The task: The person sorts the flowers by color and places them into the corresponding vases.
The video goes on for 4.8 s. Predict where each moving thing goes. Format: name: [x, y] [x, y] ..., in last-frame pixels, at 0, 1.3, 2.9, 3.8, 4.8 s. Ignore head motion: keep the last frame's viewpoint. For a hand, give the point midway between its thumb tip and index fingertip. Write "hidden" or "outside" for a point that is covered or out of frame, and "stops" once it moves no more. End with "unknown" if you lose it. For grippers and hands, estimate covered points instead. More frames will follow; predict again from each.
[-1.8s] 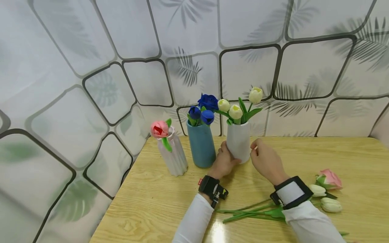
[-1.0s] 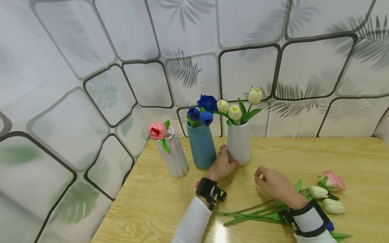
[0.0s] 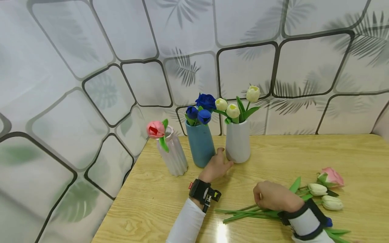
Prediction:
pink rose: [305, 187] [282, 158] [259, 154] [295, 175] [225, 128]
left hand: [228, 154] [227, 155] [188, 185] [166, 155] [168, 153]
right hand: [257, 204] [258, 167] [250, 164] [231, 165] [181, 130]

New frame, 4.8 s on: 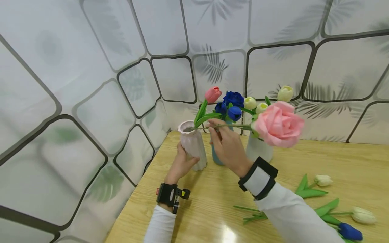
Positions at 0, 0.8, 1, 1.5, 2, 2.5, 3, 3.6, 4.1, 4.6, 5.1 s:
pink rose: [255, 127] [182, 111] [173, 118] stops
white tulip: [302, 192] [302, 192] [302, 192] [302, 192] [302, 192] [302, 192] [302, 192] [302, 192] [302, 192] [302, 192] [317, 194]
right hand: [209, 126] [191, 132] [195, 140] [203, 161] [225, 175] [263, 178] [268, 176] [271, 176] [272, 185] unknown

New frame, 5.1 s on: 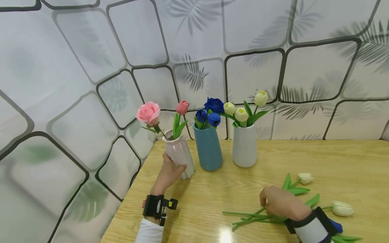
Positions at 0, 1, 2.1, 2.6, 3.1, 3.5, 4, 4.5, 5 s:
white tulip: [288, 190] [285, 187] [280, 181] [277, 176] [278, 177] [278, 175] [286, 175] [297, 176] [314, 168]
left hand: [177, 157] [177, 156] [177, 156] [177, 156] [179, 160] [187, 177] [225, 165] [237, 148] [240, 147]
right hand: [264, 207] [255, 194] [248, 181] [263, 173] [261, 173] [265, 170] [276, 170] [280, 167] [290, 160]

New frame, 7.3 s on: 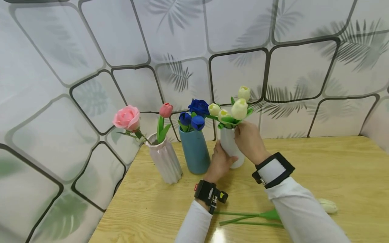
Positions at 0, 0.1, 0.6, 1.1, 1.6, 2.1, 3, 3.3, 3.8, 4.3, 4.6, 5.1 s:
blue tulip: [267, 215] [267, 215] [267, 215] [267, 215] [267, 215] [267, 215] [267, 215] [291, 215] [291, 215] [282, 209] [280, 209] [247, 172]
left hand: [228, 147] [227, 147] [227, 147] [226, 149] [222, 153] [221, 157] stops
right hand: [235, 128] [236, 128] [240, 138] [239, 162] [243, 182] [254, 201] [229, 213] [231, 215] [239, 209] [241, 200] [242, 189] [229, 176]

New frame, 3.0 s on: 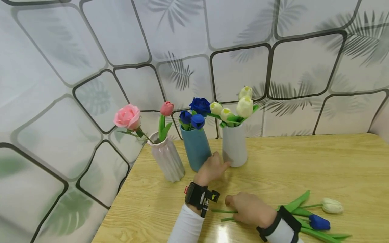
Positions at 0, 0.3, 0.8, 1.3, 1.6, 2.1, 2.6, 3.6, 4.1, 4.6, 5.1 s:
blue tulip: [295, 217] [291, 216] [292, 215] [284, 209] [282, 208] [247, 171] [245, 173] [243, 174] [250, 170] [269, 163] [270, 181]
left hand: [224, 159] [224, 161] [224, 160] [224, 159] [224, 157] [224, 158] [223, 158] [200, 166] [190, 147] [192, 146] [194, 145]
right hand: [231, 212] [233, 214] [241, 208] [243, 199] [244, 188] [231, 174] [239, 177] [236, 175] [241, 172] [239, 164] [228, 155]

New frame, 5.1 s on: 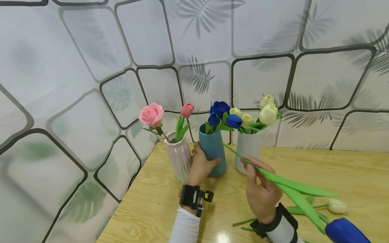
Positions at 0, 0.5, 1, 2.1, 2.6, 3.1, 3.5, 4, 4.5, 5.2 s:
blue tulip: [291, 190] [239, 146] [221, 128] [227, 124] stops
white tulip: [299, 209] [299, 209] [299, 209] [299, 209] [299, 209] [299, 209] [303, 206] [298, 196] [283, 185] [282, 188]
left hand: [208, 148] [209, 148] [209, 148] [208, 148] [209, 148] [210, 148] [209, 148] [209, 148] [209, 149] [209, 164]
right hand: [248, 161] [217, 140] [209, 131] [213, 135] [227, 153] [264, 210] [269, 212] [260, 191] [266, 179] [264, 181]

